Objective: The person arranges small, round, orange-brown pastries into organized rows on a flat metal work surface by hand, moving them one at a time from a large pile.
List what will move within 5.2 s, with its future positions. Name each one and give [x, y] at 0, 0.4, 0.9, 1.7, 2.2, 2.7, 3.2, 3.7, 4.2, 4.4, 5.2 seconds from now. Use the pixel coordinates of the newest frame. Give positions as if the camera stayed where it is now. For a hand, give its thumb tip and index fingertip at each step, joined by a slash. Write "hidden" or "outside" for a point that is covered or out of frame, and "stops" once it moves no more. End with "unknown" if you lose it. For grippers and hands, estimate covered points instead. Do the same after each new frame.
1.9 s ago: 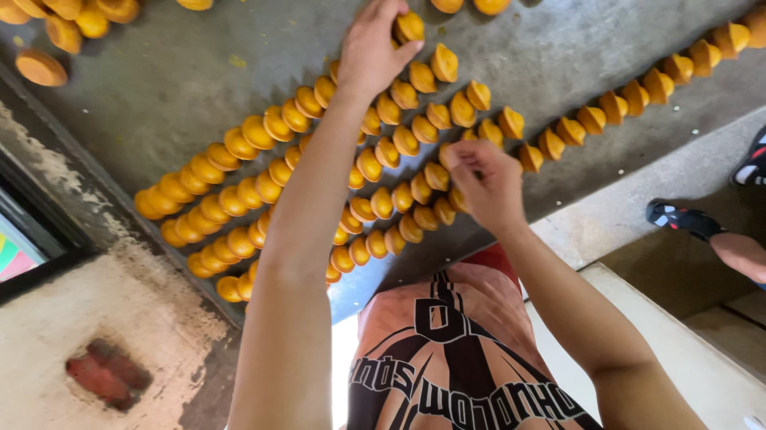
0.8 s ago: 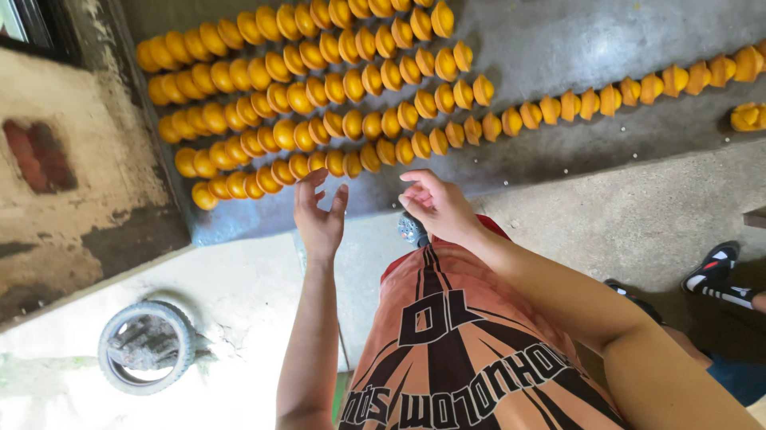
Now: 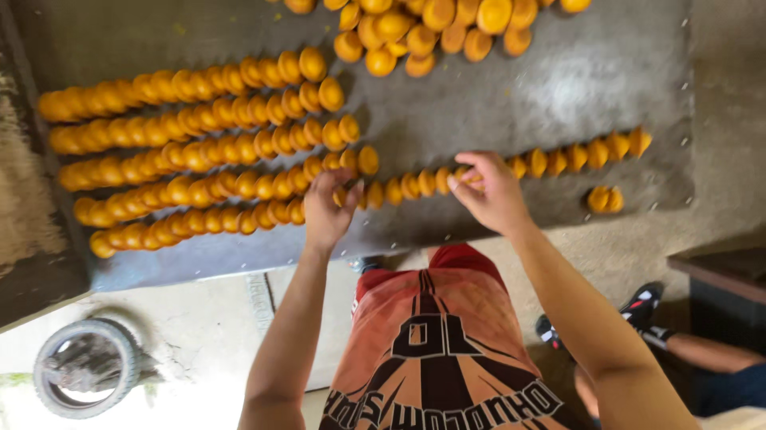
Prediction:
round orange pastry: hidden hidden hidden [375, 114] [361, 133] [361, 168] [374, 180] stops
round orange pastry: hidden hidden hidden hidden [414, 146] [412, 141] [392, 171] [385, 174] stops
round orange pastry: hidden hidden hidden hidden [383, 140] [383, 140] [383, 140] [379, 140] [354, 131] [353, 130] [402, 173]
round orange pastry: hidden hidden hidden hidden hidden hidden [443, 160] [440, 160] [441, 159] [440, 162] [420, 169]
left hand: [356, 183]/[343, 173] [360, 9]/outside [364, 26]/[331, 19] [383, 126]/[381, 97] [361, 140]/[362, 120] [375, 179]/[378, 163] [377, 198]/[383, 152] [380, 167]/[373, 131] [366, 143]/[346, 117] [369, 144]/[352, 118] [405, 189]/[399, 157]
right hand: [453, 180]/[461, 159] outside [463, 9]/outside [516, 112]/[521, 88] [405, 174]/[406, 150] [409, 158]/[407, 143] [392, 180]/[398, 167] [434, 157]/[453, 147] [438, 167]/[450, 154] [435, 173]/[447, 165] [422, 176]/[434, 162]

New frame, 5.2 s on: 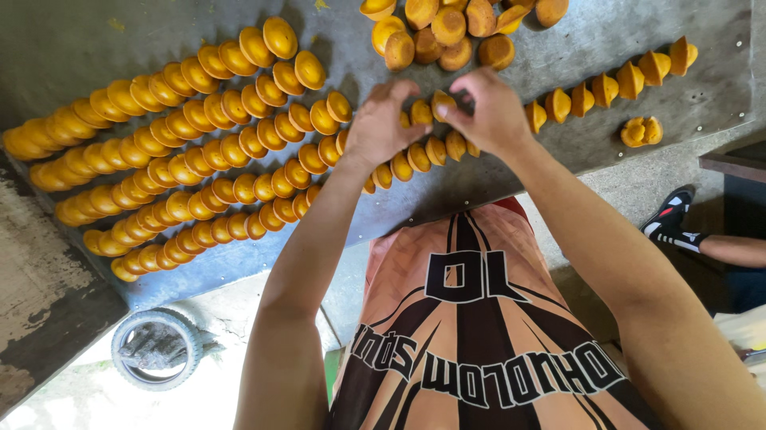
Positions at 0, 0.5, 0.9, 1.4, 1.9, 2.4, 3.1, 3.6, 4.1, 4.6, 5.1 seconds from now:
round orange pastry: [399, 50] [393, 41] [462, 85] [466, 88] [477, 85] [477, 85] [477, 85] [477, 85] hidden hidden hidden
round orange pastry: [497, 51] [496, 51] [500, 50] [485, 71] [492, 76] stops
round orange pastry: hidden hidden hidden hidden [450, 17] [502, 26] [509, 69] [471, 99] stops
round orange pastry: hidden [502, 11] [502, 11] [502, 11] [494, 30] [551, 46] [532, 65] [495, 95] stops
round orange pastry: hidden hidden hidden hidden hidden hidden hidden outside [511, 90] [514, 99] [514, 99]
round orange pastry: hidden hidden hidden hidden hidden hidden [525, 9] [505, 21] [546, 66] [517, 89] [532, 99]
round orange pastry: hidden hidden hidden hidden hidden hidden hidden hidden [504, 10] [504, 10] [531, 21]
left hand: [426, 131]/[414, 92] [397, 58]/[379, 42] [446, 98]/[456, 77] [443, 104]/[450, 84] [449, 40]/outside [484, 58]/[475, 20] [491, 100]/[484, 65] outside [509, 77]/[492, 74] [469, 59]/[458, 48] [439, 56]/[410, 13]
right hand: [445, 110]/[458, 90] [485, 65]/[513, 47] [491, 73]/[515, 48] [467, 97]/[482, 69] [492, 25]/[513, 15] [527, 66]/[544, 45] [504, 78]/[520, 57] [495, 36]/[524, 7] [538, 81]/[555, 68] [506, 79]/[526, 52] [513, 32]/[543, 11]

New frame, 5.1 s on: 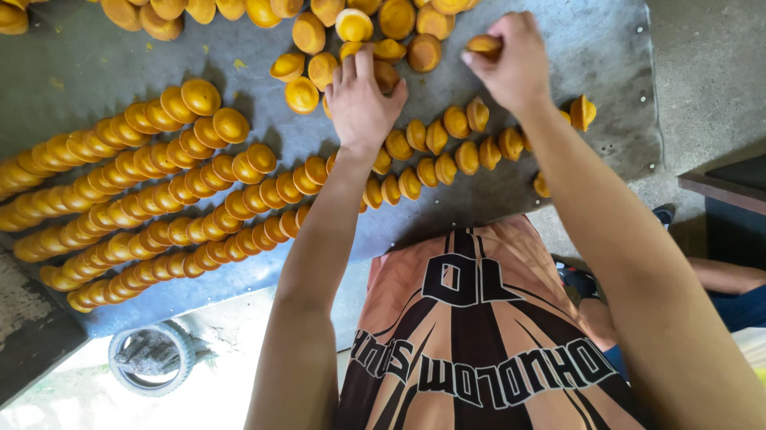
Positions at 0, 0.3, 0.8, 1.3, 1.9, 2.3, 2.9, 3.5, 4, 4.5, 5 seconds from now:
round orange pastry: [385, 75] [474, 102] [505, 115] [506, 93] stops
round orange pastry: [483, 47] [547, 60] [527, 97] [528, 82] stops
round orange pastry: hidden [393, 73] [393, 73] [404, 71] [540, 78] [560, 82] [550, 72] stops
round orange pastry: [424, 53] [424, 53] [424, 53] [435, 60] [597, 46] [589, 63] [571, 64] stops
round orange pastry: hidden hidden hidden hidden [355, 109] [355, 109] [355, 109] [308, 87] [289, 121] [294, 141] [301, 149]
round orange pastry: hidden [373, 117] [373, 117] [373, 117] [373, 117] [373, 117] [373, 117] [344, 95] [316, 108] [313, 141] [313, 141]
round orange pastry: hidden hidden hidden hidden hidden hidden hidden [286, 65] [286, 65] [286, 65] [303, 85]
round orange pastry: hidden hidden hidden hidden hidden hidden hidden hidden [378, 83] [373, 97] [393, 98]
left hand: [401, 83]/[369, 47] [482, 121]/[467, 88] [507, 144]/[496, 96] [406, 99]/[401, 51] [548, 95]/[538, 54] [564, 101]/[559, 65] [355, 84]/[324, 57] [324, 102]/[292, 67] [298, 141]/[287, 99] [304, 140]/[291, 96] [325, 100]/[309, 61]
right hand: [471, 56]/[497, 36] [546, 66]/[568, 57] [518, 111]/[535, 77] [425, 73]/[450, 43] [590, 57]/[610, 46] [577, 78]/[594, 58] [653, 30]/[662, 16] [340, 107]/[355, 81] [321, 121]/[329, 105] [356, 95]/[370, 81] [387, 102]/[408, 86]

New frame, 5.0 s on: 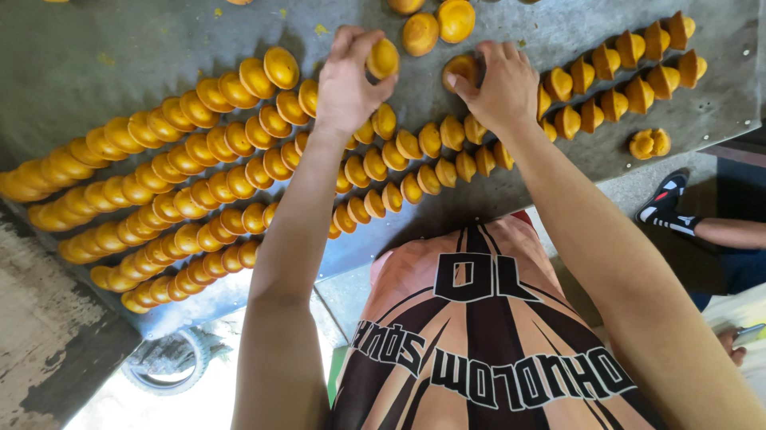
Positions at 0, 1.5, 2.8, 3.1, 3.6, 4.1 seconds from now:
round orange pastry: [382, 57] [401, 106] [401, 106] [401, 106] hidden hidden
round orange pastry: [462, 73] [424, 98] [424, 98] [424, 98] hidden hidden
round orange pastry: [420, 33] [412, 44] [443, 92] [443, 92] [443, 92] hidden
round orange pastry: [456, 20] [489, 51] [464, 82] [464, 82] [464, 82] hidden
round orange pastry: hidden hidden [400, 1] [372, 19] [468, 39] [479, 67]
round orange pastry: hidden hidden outside [498, 29] [526, 35] [531, 40]
left hand: [392, 76]/[380, 33] [399, 70]/[423, 28] [411, 26]/outside [388, 32]/outside [479, 52]/[462, 16] [488, 84]/[478, 52]
right hand: [453, 78]/[478, 60] [484, 71]/[487, 40] [439, 12]/outside [466, 48]/[491, 16] [500, 62]/[516, 25] [508, 71]/[513, 43]

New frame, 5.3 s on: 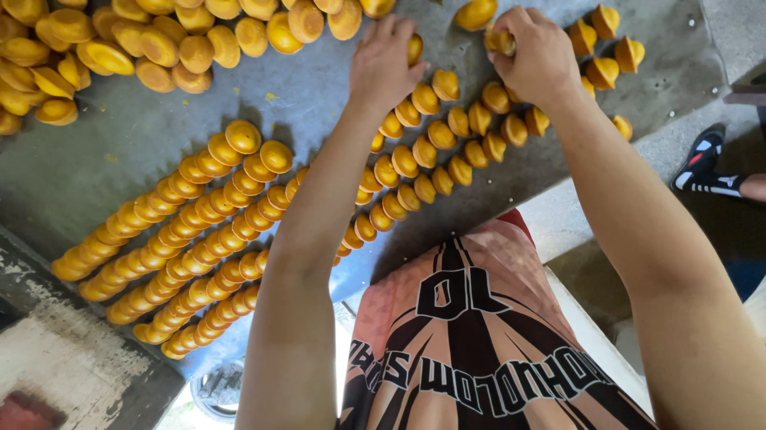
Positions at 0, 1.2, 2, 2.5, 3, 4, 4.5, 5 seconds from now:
round orange pastry: [413, 49] [480, 105] [448, 127] stops
round orange pastry: [500, 41] [492, 76] [464, 114] stops
round orange pastry: hidden hidden [422, 12] [482, 92] [479, 98] stops
round orange pastry: [476, 13] [476, 13] [519, 28] [517, 65] [503, 86] stops
round orange pastry: hidden hidden hidden [392, 36] [394, 36] [537, 64] [560, 55] [560, 55]
round orange pastry: hidden hidden [467, 15] [467, 15] [457, 25] [578, 28] [586, 40] [586, 40]
round orange pastry: hidden hidden hidden outside outside outside outside [533, 9]
left hand: [423, 68]/[414, 27] [470, 120]/[472, 82] [415, 38]/outside [497, 116]/[483, 74] [398, 66]/[384, 2] [539, 81]/[532, 20] [457, 4]/outside outside
right hand: [495, 55]/[505, 33] [484, 92]/[496, 68] [518, 59]/[521, 28] [518, 87]/[525, 55] [459, 42]/outside [567, 49]/[581, 20] [528, 23]/outside outside

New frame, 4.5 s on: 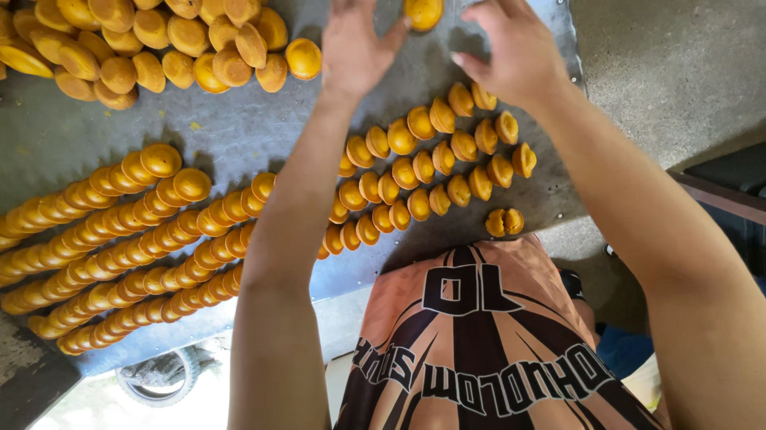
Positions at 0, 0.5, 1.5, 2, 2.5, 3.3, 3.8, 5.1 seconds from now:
round orange pastry: [423, 12] [467, 45] [556, 111] [550, 104] [550, 104] [550, 104] [550, 104] hidden
round orange pastry: hidden [479, 5] [570, 131] stops
round orange pastry: hidden hidden hidden hidden [495, 32] [514, 43] stops
round orange pastry: hidden hidden hidden hidden hidden [528, 34] [550, 31] [550, 31]
left hand: [405, 26]/outside outside [540, 119]/[554, 105] unknown
right hand: [462, 56]/[473, 20] [464, 21]/outside [555, 149]/[575, 126] [475, 21]/outside unknown

